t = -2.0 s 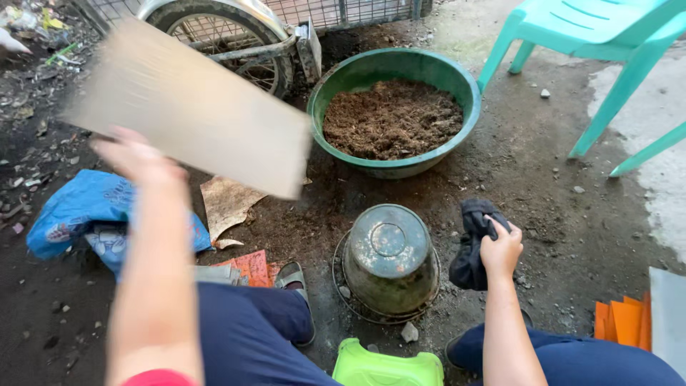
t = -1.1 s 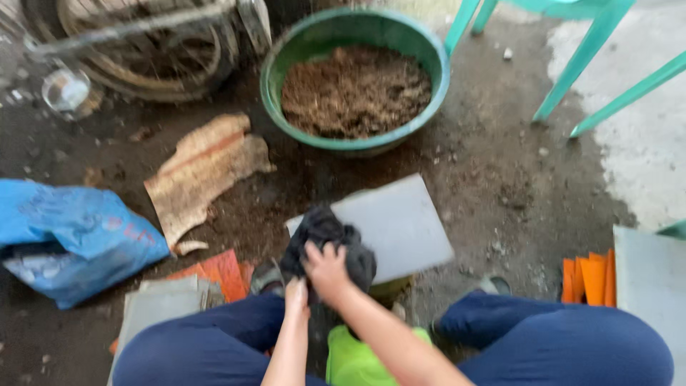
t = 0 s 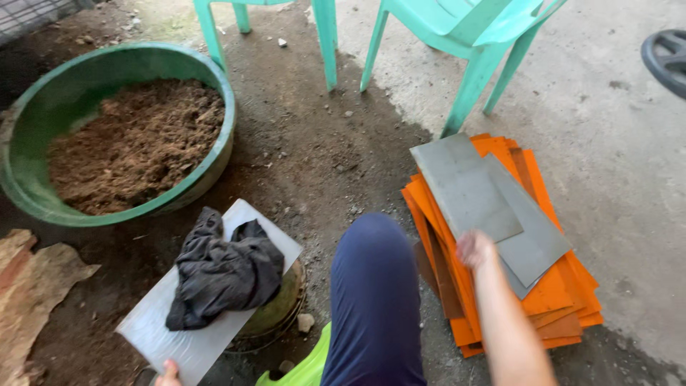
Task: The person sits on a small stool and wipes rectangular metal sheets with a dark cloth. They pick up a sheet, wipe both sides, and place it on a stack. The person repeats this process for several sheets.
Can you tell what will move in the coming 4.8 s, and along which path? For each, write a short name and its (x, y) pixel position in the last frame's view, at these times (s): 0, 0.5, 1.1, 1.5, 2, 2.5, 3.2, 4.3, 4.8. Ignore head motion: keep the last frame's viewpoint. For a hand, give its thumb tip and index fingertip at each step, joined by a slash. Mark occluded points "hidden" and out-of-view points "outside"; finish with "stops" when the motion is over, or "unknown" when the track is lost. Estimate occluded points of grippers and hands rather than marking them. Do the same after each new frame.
dark cloth: (225, 270) (225, 270) (225, 270) (225, 270) (214, 269) (250, 204) (193, 297) (187, 300) (160, 196)
stained gray metal sheet: (209, 295) (210, 294) (211, 291) (217, 287) (213, 284) (198, 295) (206, 275) (207, 277) (198, 280)
gray metal sheet: (466, 191) (470, 192) (497, 212) (442, 199) stops
left hand: (171, 332)/(177, 341) (172, 327)/(175, 332) (166, 337)/(177, 340) (166, 339)/(174, 338) (151, 336)/(160, 331) (147, 345)/(159, 338) (152, 340)/(165, 330) (203, 344)/(192, 341) (187, 342)/(180, 342)
right hand: (465, 214)/(453, 222) (470, 234)/(468, 244) (517, 239)/(509, 228) (515, 191)/(549, 185) (174, 315)/(149, 291) (217, 217)/(205, 202) (161, 343)/(142, 344) (172, 347)/(144, 352) (108, 242)/(89, 239)

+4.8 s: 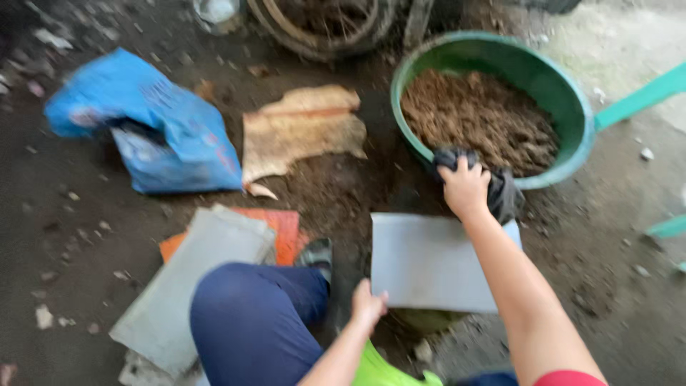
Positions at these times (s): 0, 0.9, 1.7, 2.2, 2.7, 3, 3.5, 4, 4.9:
dark cloth: (482, 182) (421, 255) (607, 318) (589, 304) (579, 303) (540, 263) (514, 244) (532, 278) (516, 191)
stained gray metal sheet: (445, 263) (468, 261) (464, 265) (447, 279) (448, 282) (457, 258) (437, 265) (446, 265) (453, 248)
left hand: (392, 285)/(385, 277) (394, 276)/(404, 274) (419, 244)/(418, 206) (439, 347)/(420, 294) (413, 231)/(402, 194) (407, 262)/(382, 240) (390, 278)/(381, 271) (386, 217)/(388, 215) (400, 227)/(400, 220)
right hand: (442, 180)/(435, 166) (400, 272)/(398, 249) (647, 306)/(670, 297) (622, 291)/(647, 280) (605, 291)/(628, 275) (535, 271)/(533, 252) (510, 229)/(502, 216) (544, 257)/(544, 238) (519, 228)/(511, 206)

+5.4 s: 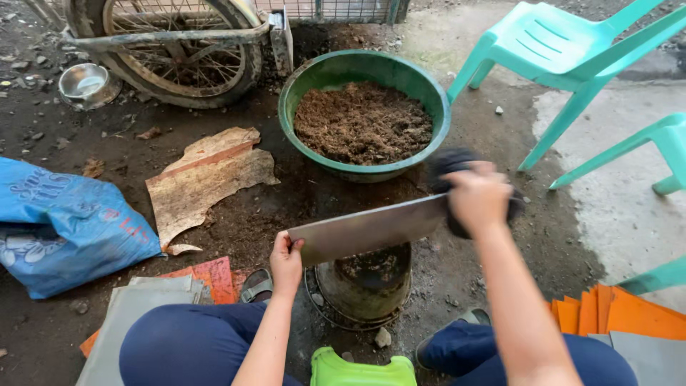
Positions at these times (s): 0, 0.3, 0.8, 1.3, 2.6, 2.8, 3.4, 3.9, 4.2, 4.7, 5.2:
dark cloth: (469, 191) (478, 205) (447, 213) (435, 160) (473, 158) (413, 216) (468, 199) (420, 225) (507, 245) (361, 224) (448, 220)
stained gray metal sheet: (367, 228) (368, 228) (364, 225) (383, 205) (375, 201) (366, 205) (370, 185) (342, 223) (353, 243) (361, 251) (361, 252)
left hand: (302, 233)/(299, 229) (302, 232)/(298, 231) (304, 232)/(300, 225) (339, 228)/(313, 207) (337, 176)/(334, 172) (323, 179)/(321, 178) (317, 190)/(310, 182) (266, 211)/(284, 208) (276, 252)/(286, 241) (319, 286)/(319, 276) (317, 285)/(316, 279)
right hand: (460, 188)/(448, 179) (497, 196)/(499, 171) (458, 186)/(458, 167) (414, 144)/(408, 122) (508, 138)/(516, 113) (428, 192)/(427, 174) (454, 194)/(455, 181) (404, 233)/(401, 217) (497, 230)/(498, 214) (358, 243)/(350, 230) (440, 221)/(435, 216)

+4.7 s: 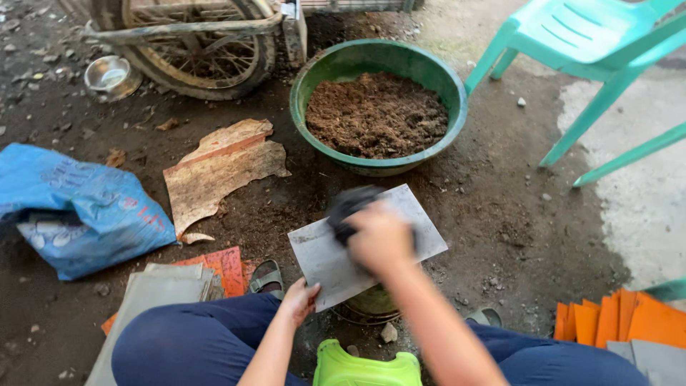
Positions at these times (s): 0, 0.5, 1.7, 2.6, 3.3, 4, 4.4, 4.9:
dark cloth: (364, 220) (458, 217) (371, 237) (368, 224) (511, 234) (493, 236) (489, 232) (343, 253)
stained gray metal sheet: (367, 247) (367, 247) (387, 266) (381, 261) (356, 247) (387, 233) (379, 242) (374, 261)
left hand: (324, 279)/(325, 269) (322, 278)/(322, 273) (332, 254)/(315, 249) (324, 259)/(324, 259) (334, 275)/(337, 276) (336, 194)/(313, 178) (319, 231)/(298, 215) (316, 256)/(312, 257)
right hand: (361, 239)/(353, 226) (450, 218)/(445, 213) (357, 250)/(345, 243) (360, 240)/(348, 229) (506, 216)/(503, 201) (503, 226)/(502, 203) (496, 223)/(495, 199) (319, 260)/(312, 247)

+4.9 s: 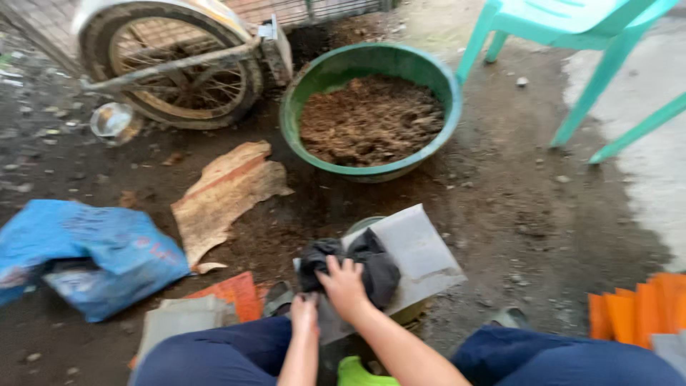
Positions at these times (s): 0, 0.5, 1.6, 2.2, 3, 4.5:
dark cloth: (348, 268) (517, 226) (484, 269) (482, 257) (450, 226) (389, 221)
stained gray metal sheet: (381, 273) (371, 269) (353, 244) outside (660, 338) (660, 338)
gray metal sheet: (171, 325) (171, 325) (171, 325) (171, 325) (171, 325) (183, 346)
left hand: (320, 275)/(318, 276) (313, 273)/(312, 271) (293, 259)/(294, 262) (664, 229)/(652, 230) (121, 233)/(91, 215) outside
right hand: (324, 279)/(315, 266) (500, 199)/(497, 188) (485, 256)/(482, 235) (475, 240)/(480, 221) (452, 222)/(443, 199) (395, 247)/(381, 233)

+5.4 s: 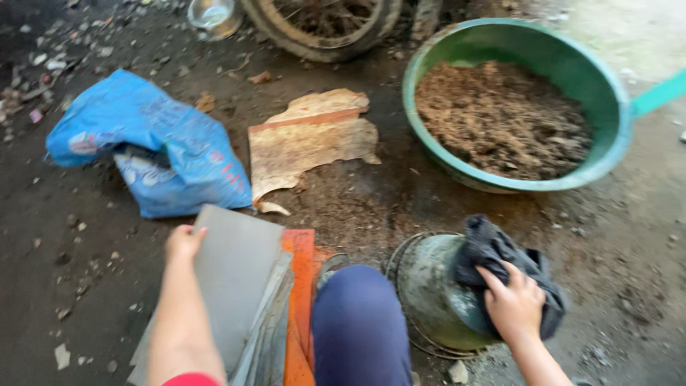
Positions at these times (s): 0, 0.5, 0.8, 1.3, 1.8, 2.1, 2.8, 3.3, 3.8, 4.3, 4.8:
dark cloth: (509, 273) (655, 311) (651, 322) (585, 286) (540, 287) (675, 319) (627, 313) (444, 288) (651, 324) (607, 326) (534, 267)
gray metal sheet: (220, 289) (215, 74) (454, 141) (462, 290) (460, 292) (477, 285) (473, 283) (484, 280) (482, 300) (482, 286) (480, 281)
left hand: (219, 217)/(197, 217) (145, 23)/(145, 24) (341, 129)/(354, 110) (390, 274)/(362, 272) (408, 278)/(408, 275) (420, 277)/(414, 271) (414, 277)/(411, 272) (410, 279)/(407, 270) (417, 242)/(377, 215) (448, 244)/(417, 213) (478, 350)/(470, 341)
right hand: (490, 290)/(480, 268) (655, 296)/(666, 274) (672, 309)/(684, 283) (589, 280)/(585, 256) (512, 278)/(506, 267) (666, 286)/(664, 264) (627, 312)/(618, 293) (413, 295)/(400, 276) (653, 290)/(646, 275) (625, 306)/(623, 277) (520, 292)/(508, 281)

